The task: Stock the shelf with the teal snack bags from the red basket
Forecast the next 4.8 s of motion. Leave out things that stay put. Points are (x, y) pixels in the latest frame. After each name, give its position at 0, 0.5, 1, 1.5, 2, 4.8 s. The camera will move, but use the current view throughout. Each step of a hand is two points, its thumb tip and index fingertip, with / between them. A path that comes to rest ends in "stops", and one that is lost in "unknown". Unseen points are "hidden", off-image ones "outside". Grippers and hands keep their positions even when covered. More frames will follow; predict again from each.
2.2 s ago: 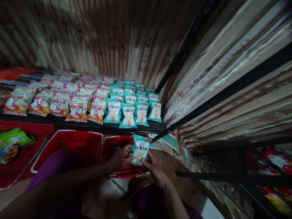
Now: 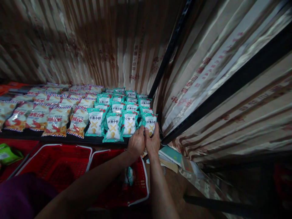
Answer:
left hand: (143, 134)/(144, 127) (142, 135)/(144, 127) (143, 137)/(145, 127) (142, 138)/(145, 129) (142, 138)/(144, 128) (124, 164)/(124, 164)
right hand: (147, 128)/(156, 123) (146, 127)/(155, 121) (146, 126)/(155, 120) (146, 130)/(157, 124) (146, 130)/(156, 124) (125, 178)/(124, 171)

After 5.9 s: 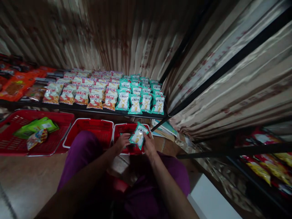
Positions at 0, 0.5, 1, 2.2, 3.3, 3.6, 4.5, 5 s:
teal snack bag: (139, 135) (135, 140) (133, 138) (138, 135) (137, 141) (137, 142) (135, 134) (134, 132)
left hand: (131, 139)/(131, 134) (134, 126)/(133, 127) (130, 123)/(130, 123) unknown
right hand: (143, 131)/(144, 130) (140, 139)/(141, 131) (138, 145)/(140, 137) (136, 148)/(139, 148) (152, 137)/(150, 134) (149, 135)/(150, 135) (148, 135)/(147, 137) (140, 145)/(142, 142)

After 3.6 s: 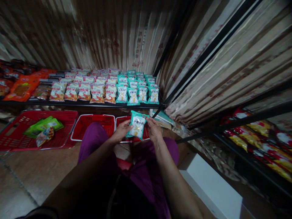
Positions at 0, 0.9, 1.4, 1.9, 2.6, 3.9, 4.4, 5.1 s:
teal snack bag: (137, 125) (135, 119) (134, 118) (137, 120) (139, 120) (137, 132) stops
left hand: (135, 127)/(134, 121) (135, 127)/(132, 123) (133, 126)/(131, 121) (136, 128)/(134, 124) (136, 125)/(136, 120) (135, 138)/(137, 130) (131, 120)/(131, 123) (138, 128)/(138, 128)
right hand: (146, 118)/(148, 118) (146, 119)/(145, 121) (139, 127)/(141, 126) (140, 125)/(140, 121) (136, 128)/(143, 119) (145, 121)/(146, 123) (143, 123)/(143, 124) (145, 122)/(146, 125)

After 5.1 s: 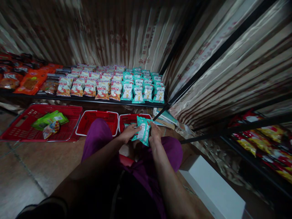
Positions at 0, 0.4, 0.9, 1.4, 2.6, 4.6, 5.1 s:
teal snack bag: (142, 131) (138, 125) (136, 122) (136, 124) (137, 123) (142, 124) (144, 124)
left hand: (143, 126)/(142, 127) (138, 122)/(138, 122) (135, 117)/(134, 121) (135, 119)/(134, 121) unknown
right hand: (150, 120)/(150, 123) (144, 124)/(144, 123) (138, 129)/(140, 125) (138, 132)/(141, 124) (139, 130)/(139, 124) (144, 129)/(144, 126) (146, 128)/(147, 124)

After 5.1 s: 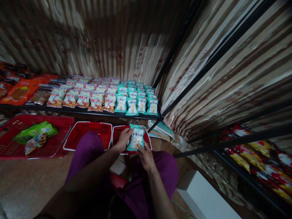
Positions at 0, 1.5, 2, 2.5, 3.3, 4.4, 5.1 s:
teal snack bag: (136, 138) (154, 115) (157, 109) (156, 109) (156, 110) hidden (156, 107)
left hand: (135, 129)/(134, 131) (152, 121)/(148, 115) (153, 114)/(151, 109) (151, 116)/(150, 111) (149, 111)/(150, 108) (150, 90)/(150, 91) (152, 92)/(152, 90)
right hand: (138, 144)/(139, 138) (155, 120)/(157, 116) (157, 112)/(160, 110) (153, 111)/(162, 109) (154, 110)/(160, 109) unknown

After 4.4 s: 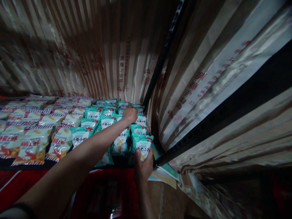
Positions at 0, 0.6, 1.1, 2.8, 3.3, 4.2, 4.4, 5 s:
left hand: (134, 114)/(136, 113) (134, 119)/(135, 114) (139, 151)/(132, 138) (140, 150)/(132, 139) (141, 147)/(132, 137) (142, 149)/(132, 136) (142, 149)/(131, 137) (144, 152)/(131, 139)

